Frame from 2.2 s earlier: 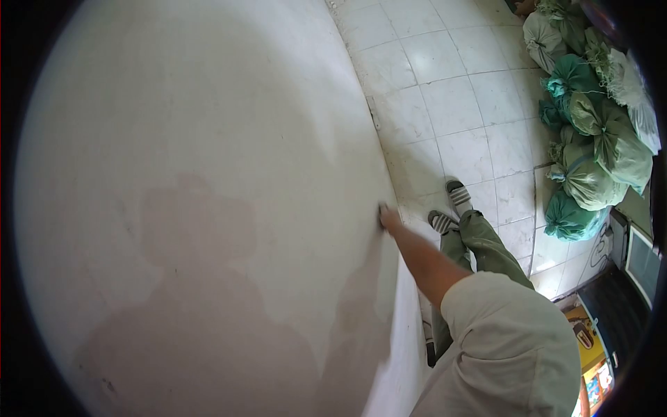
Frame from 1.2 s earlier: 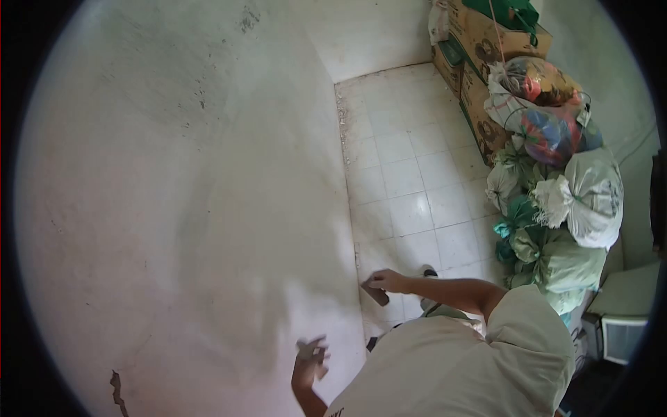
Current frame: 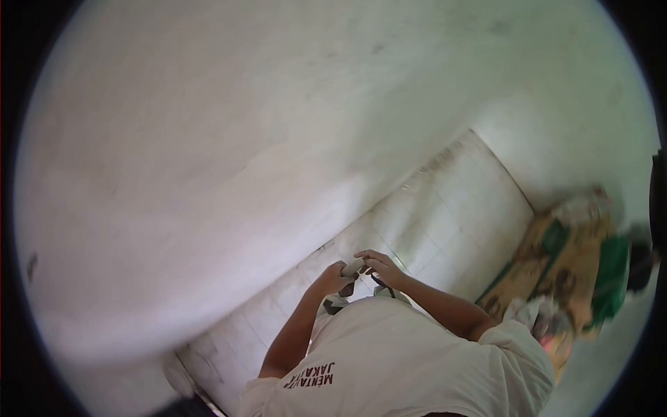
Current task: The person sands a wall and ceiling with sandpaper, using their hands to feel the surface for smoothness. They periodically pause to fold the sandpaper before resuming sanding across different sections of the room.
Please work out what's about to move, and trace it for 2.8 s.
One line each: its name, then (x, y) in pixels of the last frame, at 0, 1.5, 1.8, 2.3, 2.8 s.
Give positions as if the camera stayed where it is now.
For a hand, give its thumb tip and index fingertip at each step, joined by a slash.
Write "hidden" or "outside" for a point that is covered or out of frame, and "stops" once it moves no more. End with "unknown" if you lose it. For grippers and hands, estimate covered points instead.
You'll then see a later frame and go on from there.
brown sandpaper sheet: (348, 286) (343, 334) (352, 329) (355, 329) (326, 338)
metal scraper with pale handle: (353, 268) (329, 263) (327, 253) (306, 269) (306, 269)
left hand: (356, 278)/(350, 273) (343, 331)/(341, 330) (353, 330)/(351, 329) (358, 326)/(349, 333) (326, 331)/(319, 341)
right hand: (365, 261)/(356, 257) (335, 255)/(337, 254) (333, 248)/(334, 246) (336, 274)/(337, 274) (277, 263)/(275, 265)

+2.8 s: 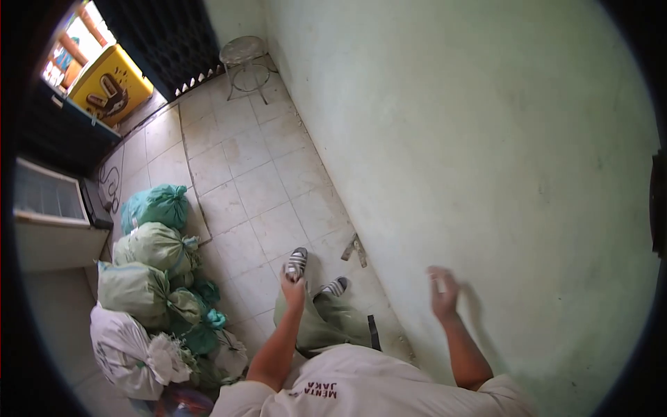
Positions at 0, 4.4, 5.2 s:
brown sandpaper sheet: (292, 275) hidden (353, 106)

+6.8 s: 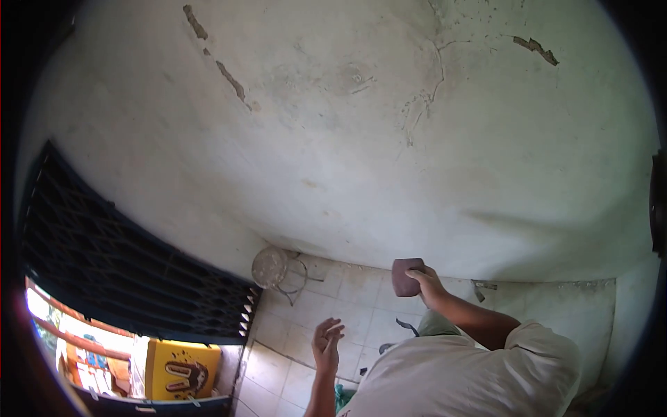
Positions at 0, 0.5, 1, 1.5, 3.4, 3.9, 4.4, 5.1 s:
brown sandpaper sheet: (407, 277) (455, 191) (496, 187) (454, 198) hidden hidden (482, 140) outside
left hand: (336, 330)/(331, 318) (269, 213)/(262, 201) (275, 117)/(256, 106) (277, 114)/(265, 97) unknown
right hand: (409, 271)/(404, 268) (459, 192)/(458, 187) (498, 190)/(502, 185) (449, 199)/(463, 193) unknown

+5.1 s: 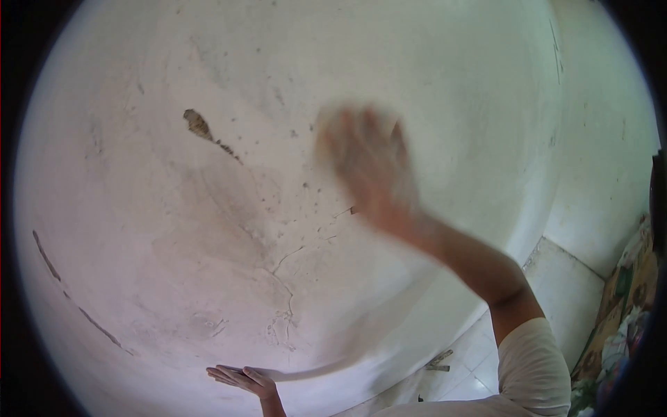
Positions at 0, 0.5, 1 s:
brown sandpaper sheet: (349, 141) (362, 139) (342, 333)
left hand: (243, 369)/(216, 365) (254, 376)/(227, 372) (263, 387)/(237, 386)
right hand: (354, 178)/(332, 142) (371, 167)/(351, 141) (355, 335)/(334, 332)

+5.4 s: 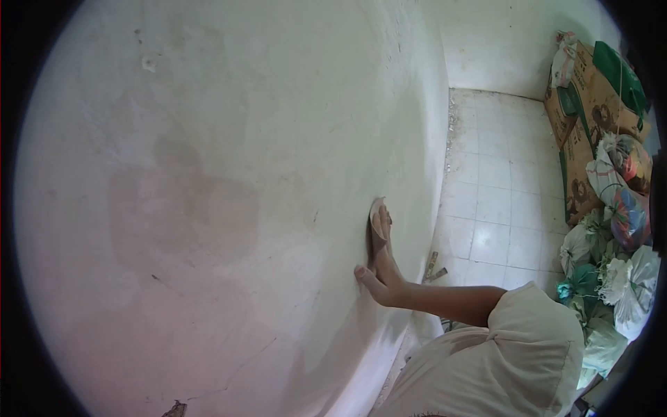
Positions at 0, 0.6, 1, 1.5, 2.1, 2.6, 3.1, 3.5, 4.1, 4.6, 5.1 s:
brown sandpaper sheet: hidden hidden hidden (184, 200) (435, 380) (468, 279) outside (353, 315) (320, 406) (321, 405) outside

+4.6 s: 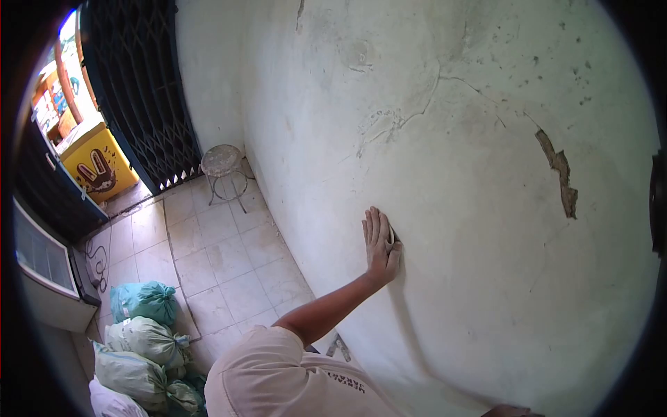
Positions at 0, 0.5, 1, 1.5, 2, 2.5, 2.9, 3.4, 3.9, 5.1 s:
brown sandpaper sheet: (389, 234) (368, 222) (410, 304) (405, 232) (375, 208) (419, 225) (461, 369) outside outside outside
left hand: (399, 241)/(381, 212) (375, 230)/(375, 212) (410, 306)/(417, 287) (409, 235)/(408, 209) (385, 210)/(370, 189) (430, 230)/(418, 200) (461, 376)/(469, 357) outside outside (319, 387)/(316, 380)

